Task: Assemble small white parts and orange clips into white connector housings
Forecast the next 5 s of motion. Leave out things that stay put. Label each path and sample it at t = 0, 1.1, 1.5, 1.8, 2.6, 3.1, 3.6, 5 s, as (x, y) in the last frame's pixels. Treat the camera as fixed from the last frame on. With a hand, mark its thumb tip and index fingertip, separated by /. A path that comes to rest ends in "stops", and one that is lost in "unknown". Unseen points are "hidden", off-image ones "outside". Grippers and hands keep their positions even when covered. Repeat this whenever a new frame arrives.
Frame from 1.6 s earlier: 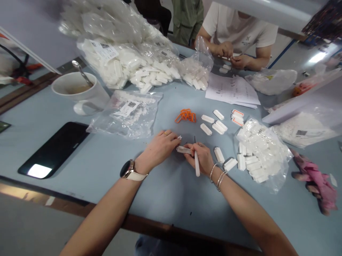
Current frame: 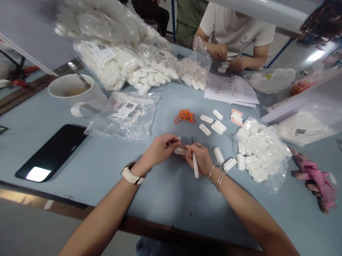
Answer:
left hand: (179, 144)/(179, 146) (182, 148)/(184, 151) (181, 150)/(182, 150) (176, 141)/(176, 142) (175, 140)/(175, 142) (182, 149)/(182, 151) (182, 150)/(183, 149) (182, 151)/(184, 153)

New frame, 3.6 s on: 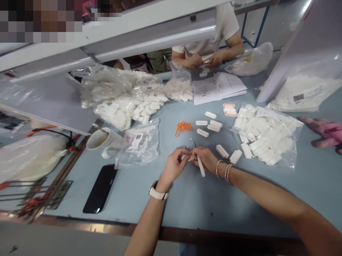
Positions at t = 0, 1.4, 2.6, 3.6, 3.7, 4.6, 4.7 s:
left hand: (188, 156)/(189, 156) (188, 158)/(190, 159) (181, 150)/(183, 149) (185, 154)/(187, 156) (187, 155)/(188, 156) (190, 156)/(190, 154) (189, 157)/(189, 155)

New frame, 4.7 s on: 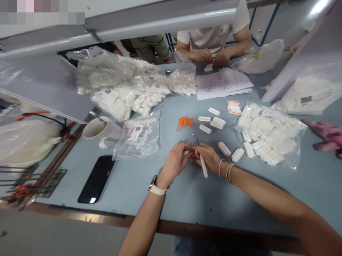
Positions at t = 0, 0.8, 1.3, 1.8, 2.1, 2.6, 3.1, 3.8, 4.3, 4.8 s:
left hand: (191, 152)/(190, 150) (182, 145)/(184, 147) (190, 152)/(192, 153) (191, 152)/(193, 154) (191, 153)/(193, 153) (183, 146)/(184, 148) (181, 143)/(184, 145) (183, 151)/(184, 153) (185, 151)/(185, 151) (186, 143)/(189, 144)

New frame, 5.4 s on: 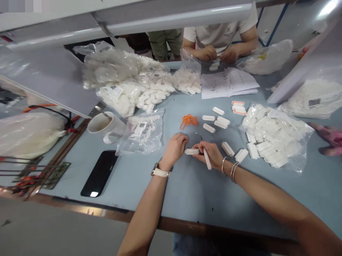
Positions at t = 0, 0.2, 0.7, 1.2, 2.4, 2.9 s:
left hand: (186, 141)/(188, 143) (183, 144)/(183, 147) (187, 149)/(188, 151) (190, 149)/(190, 146) (187, 137)/(188, 140) (189, 147)/(190, 149)

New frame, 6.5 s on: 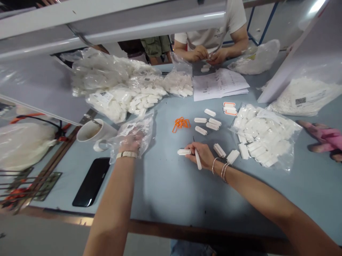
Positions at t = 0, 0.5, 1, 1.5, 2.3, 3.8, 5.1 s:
handful of tiny white parts: hidden hidden (129, 160) (143, 154) (165, 145) stops

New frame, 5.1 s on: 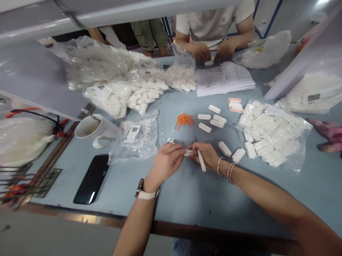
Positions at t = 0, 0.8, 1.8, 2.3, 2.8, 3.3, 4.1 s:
left hand: (182, 153)/(186, 152) (179, 145)/(180, 147) (187, 152)/(189, 152) (185, 151)/(186, 142) (164, 142)/(169, 137) (163, 141)/(167, 143) (186, 153)/(189, 154)

